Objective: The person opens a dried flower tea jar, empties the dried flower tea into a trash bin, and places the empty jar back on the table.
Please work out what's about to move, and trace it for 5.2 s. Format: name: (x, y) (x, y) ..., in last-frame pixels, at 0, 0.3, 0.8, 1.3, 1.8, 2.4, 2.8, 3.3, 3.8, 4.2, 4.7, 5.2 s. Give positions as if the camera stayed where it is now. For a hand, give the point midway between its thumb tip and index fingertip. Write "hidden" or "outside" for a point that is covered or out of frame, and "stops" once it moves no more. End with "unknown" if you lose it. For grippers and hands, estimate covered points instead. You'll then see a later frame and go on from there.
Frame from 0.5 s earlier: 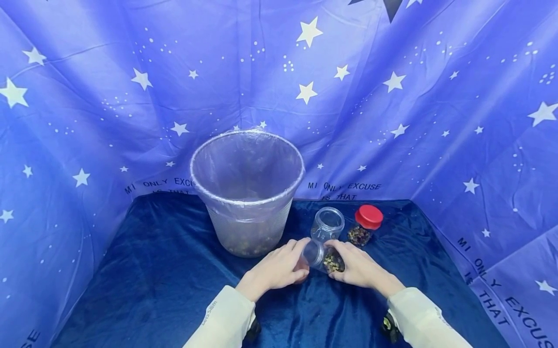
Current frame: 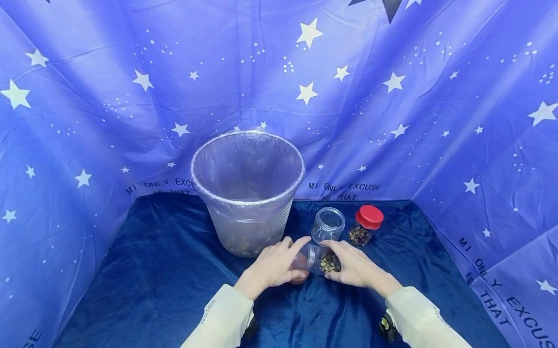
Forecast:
left hand: (314, 256) (310, 255) (309, 255) (307, 258) (312, 265) (316, 260) (320, 259) (323, 258) (318, 257) (315, 250) (311, 245) (315, 244)
right hand: (330, 260) (328, 261) (324, 259) (319, 261) (321, 269) (323, 268) (325, 268) (327, 268) (323, 267) (321, 262) (324, 258) (324, 258)

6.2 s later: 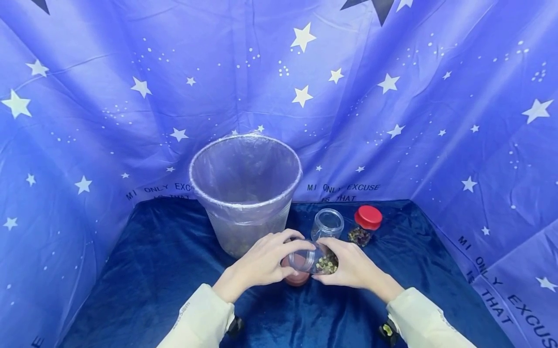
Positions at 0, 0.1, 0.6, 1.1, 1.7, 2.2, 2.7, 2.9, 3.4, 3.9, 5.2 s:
left hand: (311, 259) (311, 260) (313, 263) (314, 257) (313, 247) (311, 246) (313, 261) (311, 259) (314, 264) (317, 264) (316, 256)

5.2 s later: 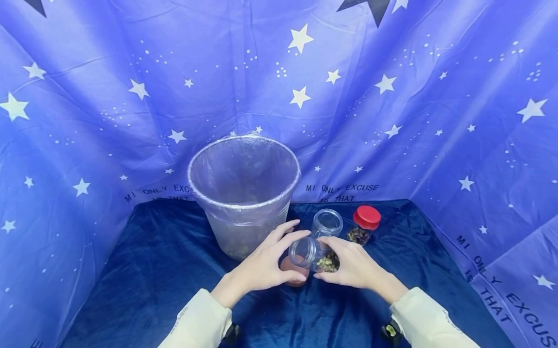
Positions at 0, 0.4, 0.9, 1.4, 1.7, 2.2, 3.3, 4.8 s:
clear round plastic lid: (303, 251) (302, 254) (300, 258) (297, 259) (296, 261) (296, 257) (301, 258) (285, 250)
left hand: (315, 256) (307, 259) (313, 256) (307, 247) (306, 250) (312, 250) (315, 261) (300, 253)

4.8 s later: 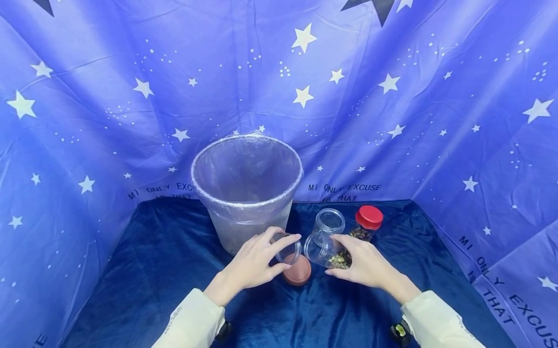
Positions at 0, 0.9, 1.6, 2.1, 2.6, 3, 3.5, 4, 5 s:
clear round plastic lid: (287, 248) (274, 254) (270, 267) (268, 272) stops
left hand: (302, 252) (289, 257) (283, 268) (281, 274) (278, 274) (276, 276) (277, 275) (278, 277) (277, 280)

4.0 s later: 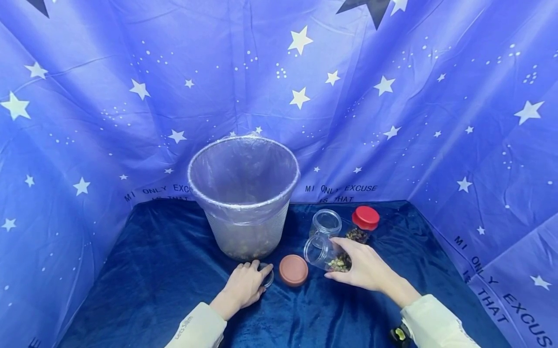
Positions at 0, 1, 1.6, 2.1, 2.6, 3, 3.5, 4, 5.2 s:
clear jar of dried flower tea: (328, 254) (325, 254) (326, 253) (326, 252) (328, 249) (329, 246) (331, 238) (333, 229) (333, 209)
left hand: (275, 278) (274, 281) (274, 281) (272, 278) (262, 272) (248, 266) (225, 251) (209, 223) (190, 168)
right hand: (335, 259) (333, 258) (334, 257) (335, 257) (334, 253) (335, 250) (338, 242) (339, 234) (338, 214)

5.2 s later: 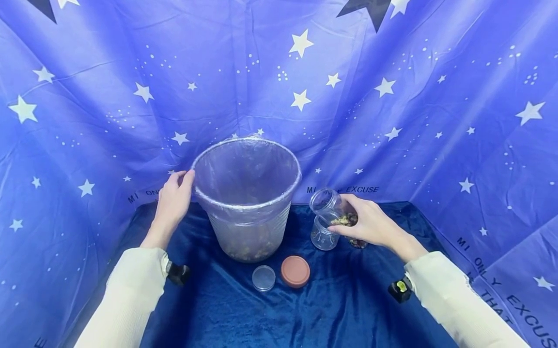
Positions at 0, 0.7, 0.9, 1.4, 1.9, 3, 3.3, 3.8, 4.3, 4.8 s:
clear jar of dried flower tea: (334, 210) (331, 208) (330, 208) (329, 199) (327, 183) (313, 159) (310, 159) (306, 160) (303, 163) (301, 162)
right hand: (340, 215) (336, 213) (336, 213) (335, 205) (334, 188) (322, 159) (319, 159) (316, 160) (311, 161) (310, 161)

